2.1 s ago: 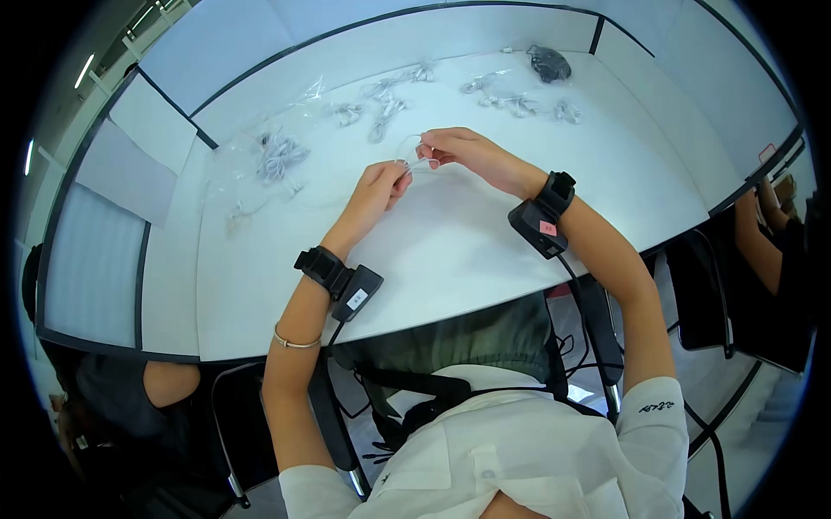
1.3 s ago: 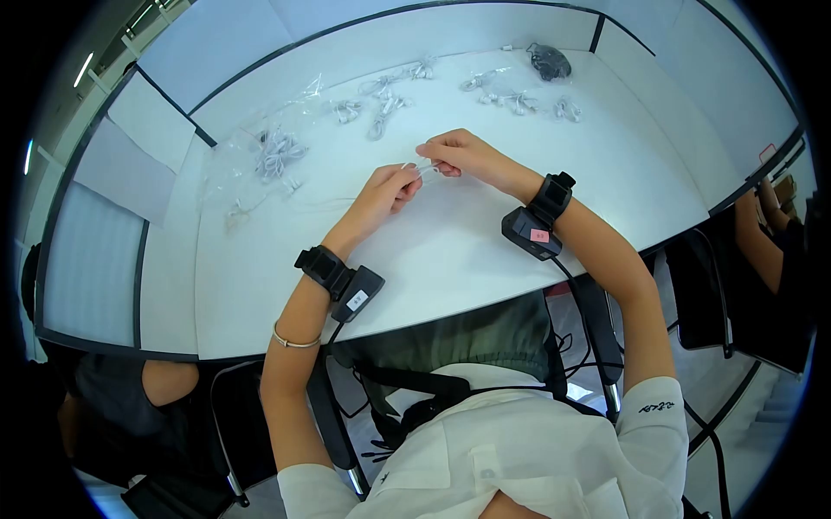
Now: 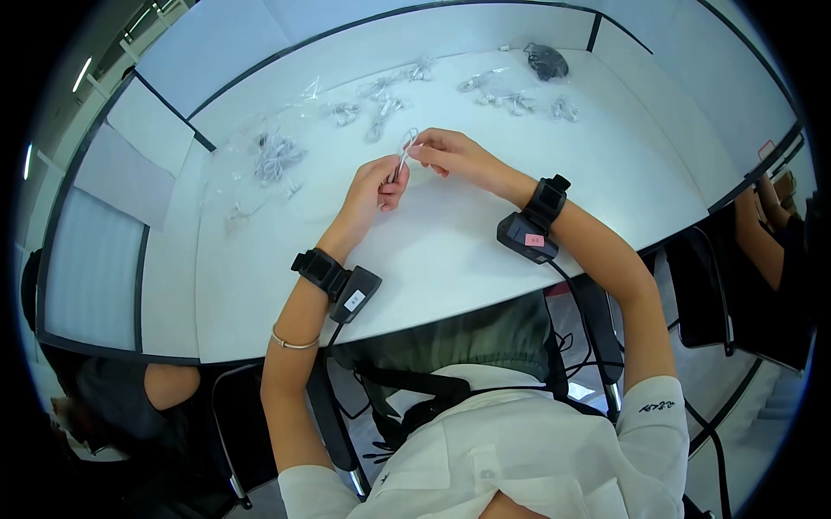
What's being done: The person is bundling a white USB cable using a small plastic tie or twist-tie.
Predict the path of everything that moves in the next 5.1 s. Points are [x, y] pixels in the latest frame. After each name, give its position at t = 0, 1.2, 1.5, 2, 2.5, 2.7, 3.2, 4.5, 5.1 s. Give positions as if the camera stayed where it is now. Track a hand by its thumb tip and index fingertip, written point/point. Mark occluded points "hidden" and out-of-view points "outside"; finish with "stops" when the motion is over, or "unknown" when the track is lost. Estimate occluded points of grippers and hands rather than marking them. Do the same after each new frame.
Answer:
white USB cable: [404, 156] [399, 142] [405, 144] [408, 145] [404, 146] [403, 145] [403, 142] [421, 175] [417, 176]
left hand: [394, 154]/[394, 183] [381, 148]/[371, 178] [393, 153]/[386, 177] [400, 158]/[395, 181] [392, 156]/[388, 177] [391, 154]/[395, 173] [391, 149]/[391, 179] [407, 176]/[396, 193] [407, 172]/[397, 192]
right hand: [412, 151]/[409, 155] [430, 140]/[432, 150] [427, 139]/[422, 136] [434, 127]/[412, 123] [423, 141]/[409, 127] [425, 141]/[410, 127] [426, 133]/[406, 126] [439, 178]/[440, 170] [431, 178]/[452, 192]

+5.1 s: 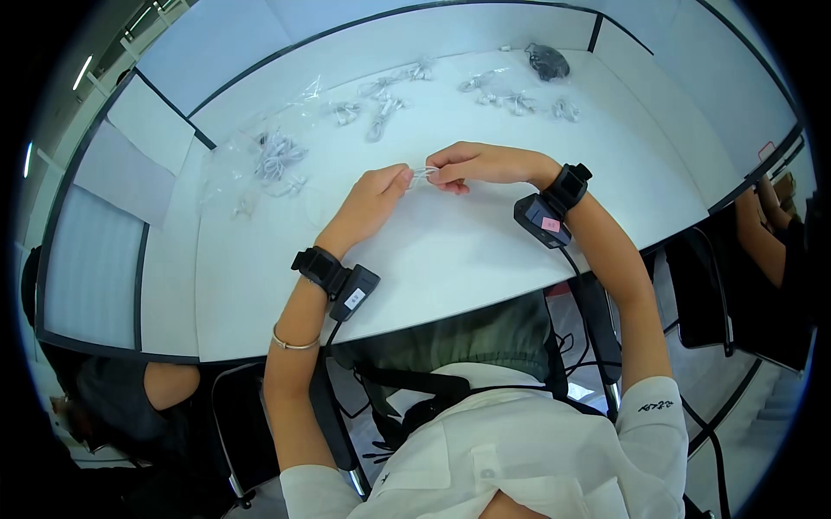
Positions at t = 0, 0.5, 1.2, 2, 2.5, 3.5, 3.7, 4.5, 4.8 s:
white USB cable: [418, 175] [419, 159] [413, 168] [411, 161] [413, 162] [404, 166] [410, 173] [399, 169] [403, 168]
left hand: [408, 171]/[398, 191] [408, 157]/[391, 188] [408, 162]/[393, 194] [405, 157]/[395, 184] [410, 155]/[404, 184] [420, 165]/[418, 162] [418, 172]/[419, 177] [415, 168]/[413, 159] [416, 173]/[420, 159]
right hand: [432, 176]/[454, 190] [438, 145]/[457, 158] [422, 150]/[445, 167] [423, 142]/[450, 160] [421, 140]/[448, 159] [418, 149]/[429, 173] [413, 156]/[425, 182] [413, 154]/[428, 173] [415, 152]/[425, 174]

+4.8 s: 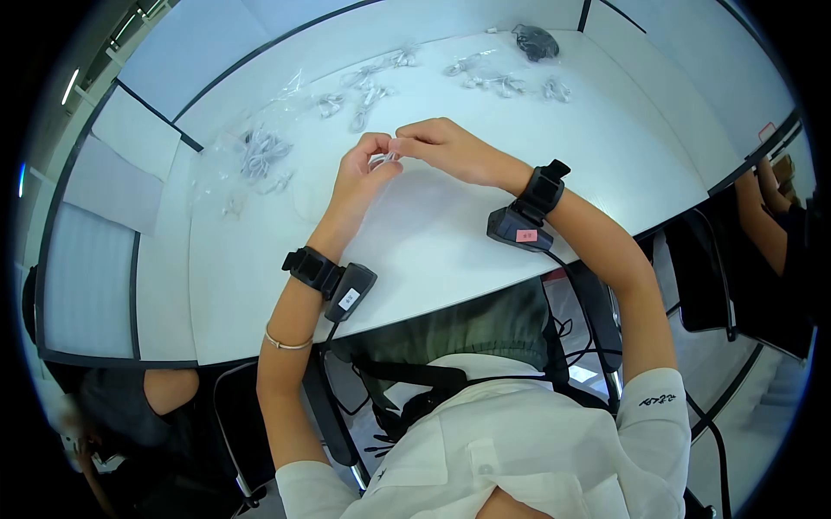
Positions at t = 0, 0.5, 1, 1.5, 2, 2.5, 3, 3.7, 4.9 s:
white USB cable: [386, 158] [396, 152] [397, 129] [406, 130] [388, 159] [396, 153] [389, 138] [373, 158] [355, 169]
left hand: [399, 163]/[403, 148] [396, 169]/[399, 160] [382, 154]/[391, 154] [386, 158]/[374, 126] [398, 161]/[407, 164] [402, 157]/[409, 174] [391, 143]/[395, 170] [354, 127]/[361, 147] [329, 132]/[345, 144]
right hand: [395, 141]/[408, 163] [403, 124]/[424, 148] [416, 105]/[440, 128] [418, 109]/[442, 130] [395, 147]/[407, 169] [398, 144]/[410, 166] [397, 122]/[402, 142] [377, 176]/[382, 177] [375, 193]/[372, 187]

